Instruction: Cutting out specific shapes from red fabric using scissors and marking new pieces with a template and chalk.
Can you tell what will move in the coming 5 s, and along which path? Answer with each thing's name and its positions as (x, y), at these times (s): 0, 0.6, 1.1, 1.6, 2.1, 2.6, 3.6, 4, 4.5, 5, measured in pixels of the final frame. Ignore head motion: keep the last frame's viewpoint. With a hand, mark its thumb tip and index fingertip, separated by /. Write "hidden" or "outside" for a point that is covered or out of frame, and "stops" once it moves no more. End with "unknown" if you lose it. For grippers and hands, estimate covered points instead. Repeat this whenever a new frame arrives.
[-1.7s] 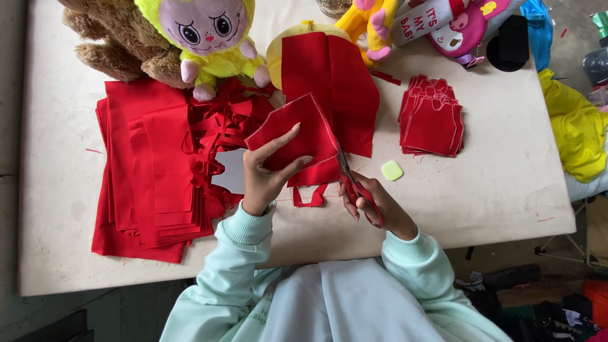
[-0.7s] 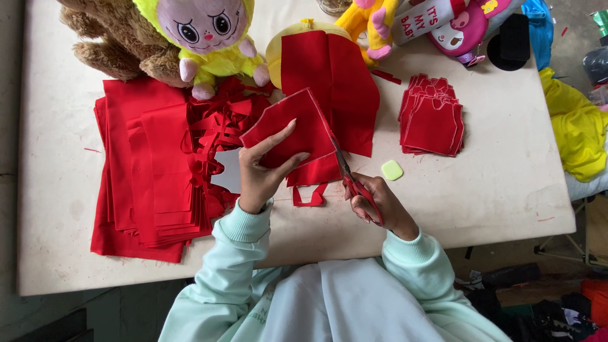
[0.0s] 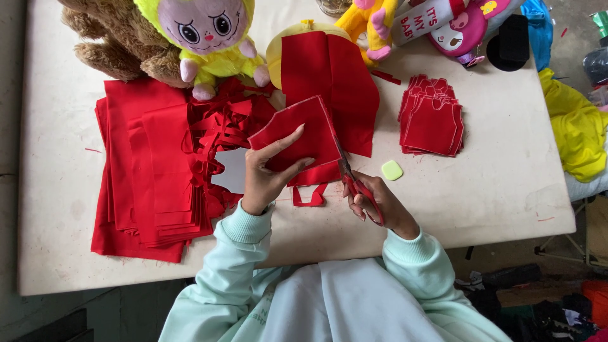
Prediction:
small chalk-outlined red fabric piece: (299, 138) (299, 137) (304, 139) (304, 139) (305, 138) (309, 143) (313, 145) stops
left hand: (314, 162)/(302, 129) (314, 160)/(302, 128) (318, 165)/(308, 131) (319, 165)/(309, 132) (320, 163)/(309, 130) (322, 170)/(314, 138) (324, 172)/(319, 139) stops
right hand: (355, 200)/(346, 198) (350, 196)/(345, 198) (352, 196)/(345, 196) (350, 193)/(345, 195) (349, 192)/(344, 195) (352, 192)/(345, 194) (353, 189)/(346, 192) stops

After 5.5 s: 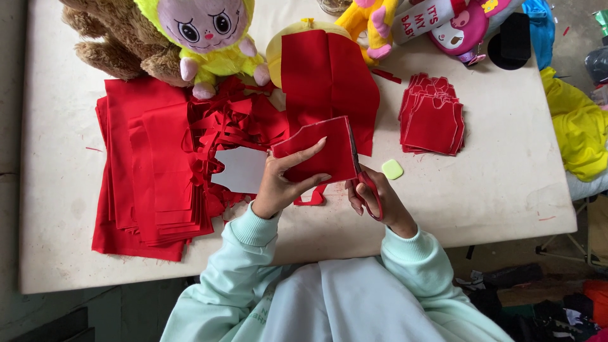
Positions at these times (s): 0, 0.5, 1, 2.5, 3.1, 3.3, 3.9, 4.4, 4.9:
red-handled scissors: (361, 174) (361, 174) (362, 172) (364, 171) (365, 169) (368, 166) (376, 158) (374, 154) (471, 121)
small chalk-outlined red fabric piece: (317, 151) (317, 150) (321, 154) (323, 158) (324, 161) (324, 162) (322, 177) (334, 173) (432, 123)
left hand: (328, 179)/(323, 144) (327, 180)/(322, 146) (330, 181)/(327, 146) (332, 184)/(330, 149) (332, 188)/(333, 153) (331, 191)/(331, 157) (330, 187)/(335, 158) (311, 169)/(302, 130) (280, 163)/(274, 143)
right hand: (359, 186)/(345, 191) (354, 185)/(348, 191) (357, 185)/(345, 189) (357, 180)/(348, 190) (362, 181)/(347, 187) (364, 175)/(354, 185) (347, 172)/(354, 160) (352, 167)/(358, 158) (450, 127)/(462, 123)

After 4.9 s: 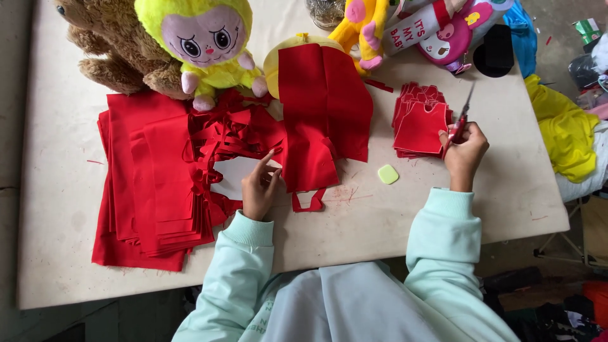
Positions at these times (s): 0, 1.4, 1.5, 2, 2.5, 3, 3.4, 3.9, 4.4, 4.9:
red-handled scissors: (460, 125) (414, 155) stops
white paper template: (236, 178) (236, 178) (236, 178) (236, 178) (236, 178) (236, 178) (248, 169) (262, 179) (269, 189) (332, 178)
U-shaped red fabric scrap: (310, 204) (310, 204) (310, 204) (310, 204) (300, 194) (300, 211) (249, 96) (236, 106) hidden hidden
left hand: (278, 171)/(272, 151) (293, 175)/(288, 151) (300, 180)/(300, 160) (291, 157)/(275, 141) (305, 133)/(305, 135) (291, 165)/(290, 147) (282, 192)/(273, 169) (273, 202)/(265, 168) (271, 191)/(269, 183) (297, 172)/(303, 162)
right hand: (441, 132)/(451, 127) (342, 154)/(336, 131) (327, 156)/(315, 133) (321, 189)/(339, 160) (297, 210)/(298, 195) (314, 220)/(304, 221) (262, 113)/(251, 113) (269, 138)/(265, 127) (315, 194)/(311, 180) (346, 189)/(355, 154)

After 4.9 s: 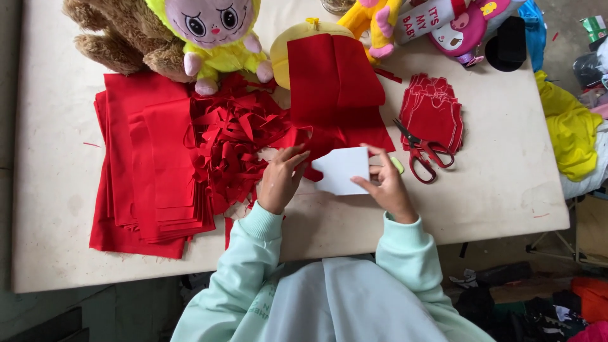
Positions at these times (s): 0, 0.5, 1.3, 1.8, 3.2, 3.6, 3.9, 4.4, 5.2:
large red fabric sheet: (336, 105) (335, 116) (336, 135) (342, 117) (343, 120) (344, 117) (341, 114) stops
white paper template: (343, 171) (355, 164) (343, 163) (343, 159) (343, 159) (345, 157) (352, 150) (328, 169) (328, 173)
round yellow plush pouch: (308, 46) (308, 46) (308, 46) (316, 40) (295, 27) stops
left hand: (303, 163)/(309, 154) (323, 182)/(323, 166) (307, 152)/(300, 126) (280, 78)/(313, 43) (313, 101)/(308, 77) (310, 111)/(321, 94) (306, 116)/(317, 86) (307, 175)/(312, 142) (318, 184)/(299, 137)
right hand: (353, 182)/(364, 146) (367, 169)/(376, 157) (356, 165)/(364, 151) (354, 162)/(363, 151) (356, 162)/(362, 147) (359, 162)/(366, 144) (365, 153)/(373, 135) (341, 175)/(347, 147) (344, 175)/(359, 139)

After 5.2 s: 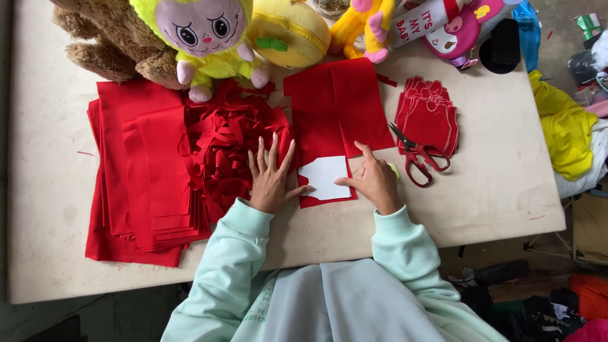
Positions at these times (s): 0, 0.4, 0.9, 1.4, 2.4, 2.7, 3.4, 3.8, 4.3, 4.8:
pale yellow tailor's chalk: (393, 171) (393, 171) (393, 171) (393, 171) (393, 171) (393, 171) (393, 171) (390, 173) (386, 178) (350, 149)
left hand: (315, 189)/(295, 142) (311, 193)/(288, 145) (310, 193)/(287, 145) (265, 163)/(274, 142) (311, 180)/(316, 177) (323, 186)/(326, 183) (327, 188)/(330, 180) (335, 187)/(336, 178) (332, 192)/(337, 176) (333, 193)/(338, 174)
right hand: (340, 180)/(356, 143) (341, 181)/(353, 146) (339, 189)/(342, 163) (339, 190)/(343, 163) (341, 191)/(344, 165) (341, 190)/(344, 164) (344, 187)/(346, 162) (394, 183)/(386, 166) (384, 186)/(385, 176) (347, 153)/(346, 147)

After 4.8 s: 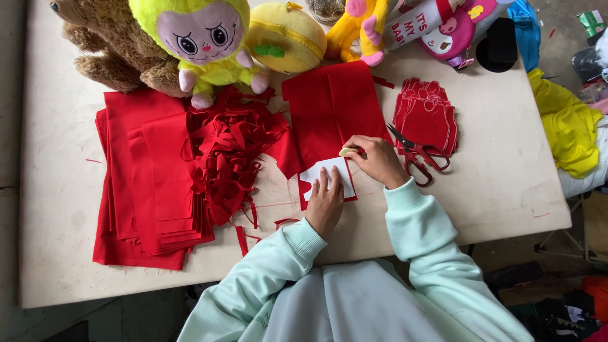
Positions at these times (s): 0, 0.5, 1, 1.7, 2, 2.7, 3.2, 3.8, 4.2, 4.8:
pale yellow tailor's chalk: (348, 151) (345, 151) (333, 153) (319, 157) (340, 153) (321, 157) (318, 159) stops
right hand: (346, 155)/(345, 150) (343, 154)/(341, 151) (333, 156)/(332, 153) (320, 161)/(318, 157) (339, 156)/(338, 153) (325, 159)/(321, 155) stops

